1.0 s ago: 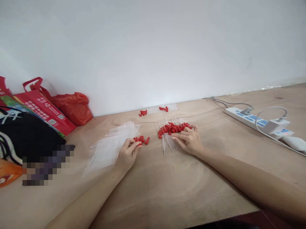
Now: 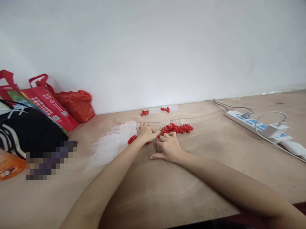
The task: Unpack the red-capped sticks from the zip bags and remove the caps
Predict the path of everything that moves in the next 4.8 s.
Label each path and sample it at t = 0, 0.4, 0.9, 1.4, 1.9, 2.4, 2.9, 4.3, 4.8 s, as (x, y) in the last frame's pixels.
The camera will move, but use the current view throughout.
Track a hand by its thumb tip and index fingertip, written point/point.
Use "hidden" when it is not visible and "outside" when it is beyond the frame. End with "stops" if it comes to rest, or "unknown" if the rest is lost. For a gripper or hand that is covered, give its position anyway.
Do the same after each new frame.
red cap: (159, 135) (158, 140) (156, 148) (157, 150) (159, 153) (142, 139) (132, 138) hidden hidden
clear stick: (160, 133) (162, 138) (165, 144) (163, 149) (165, 152) (169, 139) hidden hidden hidden
red cap: hidden hidden hidden hidden hidden hidden hidden (165, 128) (151, 138)
left hand: (159, 132)/(154, 136) (157, 130)/(154, 134) (153, 151)/(155, 153) (158, 152)/(160, 147) (156, 152)/(159, 154) (141, 141)/(144, 135) (136, 136)/(134, 135) (165, 131)/(162, 130) (149, 141)/(148, 140)
right hand: (150, 159)/(158, 148) (150, 161)/(158, 145) (172, 148)/(169, 137) (167, 150)/(164, 147) (170, 152)/(169, 151) (173, 144)/(169, 142) (161, 142)/(161, 141) (178, 140)/(177, 140) (174, 143)/(172, 132)

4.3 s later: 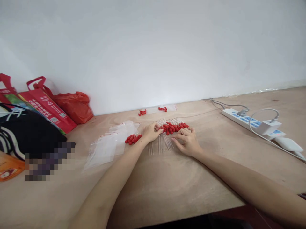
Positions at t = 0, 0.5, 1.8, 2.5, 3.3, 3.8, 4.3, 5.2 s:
red cap: (162, 127) (148, 137) (156, 151) (156, 153) (138, 138) (129, 138) hidden hidden
clear stick: hidden (156, 130) (161, 150) (162, 152) (165, 140) (156, 143) hidden hidden
red cap: hidden (156, 133) (156, 133) (156, 133) (156, 133) (156, 133) (156, 133) (157, 149)
clear stick: hidden hidden (154, 126) (154, 126) (154, 126) (154, 126) (154, 126) (163, 148)
left hand: (162, 131)/(159, 129) (145, 141)/(145, 139) (153, 152)/(156, 153) (152, 154)/(155, 156) (136, 141)/(140, 134) (135, 137)/(132, 136) (153, 132)/(149, 134) (155, 150)/(155, 150)
right hand: (174, 139)/(173, 139) (170, 142)/(167, 132) (163, 150)/(163, 149) (165, 151)/(165, 151) (171, 143)/(165, 139) (154, 145)/(156, 144) (160, 148)/(162, 143) (164, 150)/(160, 146)

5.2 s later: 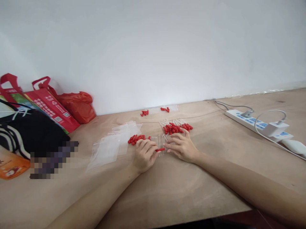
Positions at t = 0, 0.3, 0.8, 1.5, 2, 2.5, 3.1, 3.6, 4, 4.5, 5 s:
red cap: (160, 149) (159, 151) (161, 153) (131, 133) (131, 137) hidden hidden hidden hidden hidden hidden
clear stick: (166, 148) (165, 150) (165, 152) (165, 142) hidden hidden hidden hidden hidden hidden hidden
red cap: hidden hidden hidden hidden hidden hidden (162, 128) (159, 149) (160, 149) (161, 154) (130, 134)
clear stick: hidden hidden hidden hidden hidden hidden hidden (165, 147) (166, 149) (166, 152) (171, 142)
left hand: (158, 151)/(158, 150) (163, 153)/(164, 145) (160, 153)/(162, 154) (132, 135)/(131, 128) (131, 133)/(132, 133) (160, 135)/(158, 133) (162, 131)/(165, 129) (154, 152)/(157, 154) (161, 153)/(164, 145) (159, 153)/(159, 154) (132, 137)/(132, 132)
right hand: (168, 150)/(163, 146) (166, 150)/(164, 149) (167, 151)/(168, 151) (167, 142)/(165, 141) (155, 155)/(158, 145) (179, 139)/(181, 141) (179, 137)/(178, 136) (167, 151)/(162, 143) (166, 149)/(166, 148) (170, 152)/(170, 153) (179, 139)/(176, 137)

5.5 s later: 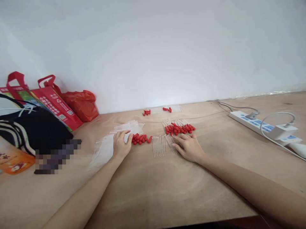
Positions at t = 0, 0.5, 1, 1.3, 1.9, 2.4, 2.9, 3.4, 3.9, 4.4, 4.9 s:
red cap: hidden hidden (166, 124) (159, 146) (164, 152) (160, 153) (128, 131) (129, 136) hidden hidden hidden
clear stick: hidden hidden hidden (167, 140) (170, 152) (170, 151) (171, 142) hidden hidden hidden hidden
red cap: hidden hidden hidden hidden hidden hidden hidden hidden hidden (164, 132) (164, 146)
left hand: (132, 134)/(131, 132) (168, 127)/(172, 125) (167, 127)/(169, 125) (159, 148)/(158, 146) (164, 153)/(165, 153) (159, 152)/(162, 154) (130, 133)/(129, 127) (128, 133)/(129, 132) (173, 132)/(174, 127) (167, 133)/(169, 132) (160, 150)/(164, 148)
right hand: (174, 144)/(173, 139) (166, 152)/(170, 136) (174, 138)/(174, 133) (172, 144)/(172, 131) (172, 152)/(170, 151) (177, 149)/(176, 149) (174, 139)/(171, 136) (169, 141)/(170, 138) (187, 132)/(183, 132) (182, 134)/(179, 130) (171, 145)/(166, 143)

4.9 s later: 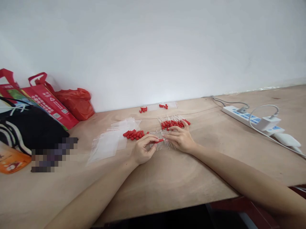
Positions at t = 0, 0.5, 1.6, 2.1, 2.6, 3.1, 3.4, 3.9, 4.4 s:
red cap: (160, 141) (160, 142) (129, 130) (129, 133) hidden hidden hidden hidden hidden
red cap: hidden hidden hidden hidden hidden (177, 120) (171, 128) (166, 137) (167, 140)
clear stick: hidden hidden hidden hidden hidden (170, 117) (165, 129) (160, 139) (161, 140)
left hand: (156, 144)/(160, 142) (159, 143)/(161, 143) (130, 130)/(126, 125) (128, 129)/(125, 124) (180, 151)/(181, 142) (176, 144)/(177, 139) (166, 138)/(165, 129) (158, 140)/(158, 141) (159, 140)/(159, 142)
right hand: (167, 140)/(162, 137) (166, 142)/(164, 142) (168, 136)/(166, 134) (175, 127)/(176, 128) (175, 123)/(176, 122) (179, 121)/(179, 121) (177, 129)/(174, 128) (171, 137)/(168, 136) (168, 142)/(167, 140)

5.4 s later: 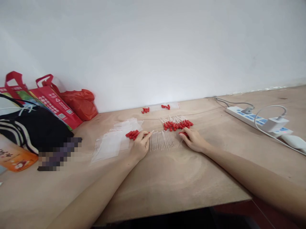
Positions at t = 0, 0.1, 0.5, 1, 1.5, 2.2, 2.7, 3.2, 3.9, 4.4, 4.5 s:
red cap: (182, 134) (179, 135) (175, 136) (185, 131) (183, 131) hidden hidden hidden hidden hidden hidden
clear stick: (151, 134) (151, 134) (153, 140) hidden hidden hidden hidden hidden hidden hidden hidden
red cap: hidden hidden hidden hidden (172, 125) (160, 145) (161, 145) (162, 148) (133, 129) (129, 133) (129, 134)
clear stick: hidden hidden hidden hidden hidden (168, 143) (167, 145) (168, 148) (171, 136) (170, 139) (170, 139)
left hand: (147, 138)/(154, 133) (148, 138)/(155, 134) (157, 143)/(157, 139) (157, 143)/(157, 139) (175, 126)/(171, 128) (155, 147)/(157, 145) (162, 147)/(162, 145) (160, 148)/(161, 150) (134, 131)/(134, 127) (134, 132)/(132, 130) (134, 131)/(133, 130)
right hand: (181, 135)/(182, 137) (178, 137)/(180, 140) (174, 138)/(174, 139) (183, 132)/(184, 130) (188, 127)/(188, 129) (171, 145)/(168, 140) (168, 146)/(166, 145) (171, 147)/(169, 148) (174, 134)/(170, 132) (165, 143)/(167, 135) (165, 142)/(167, 135)

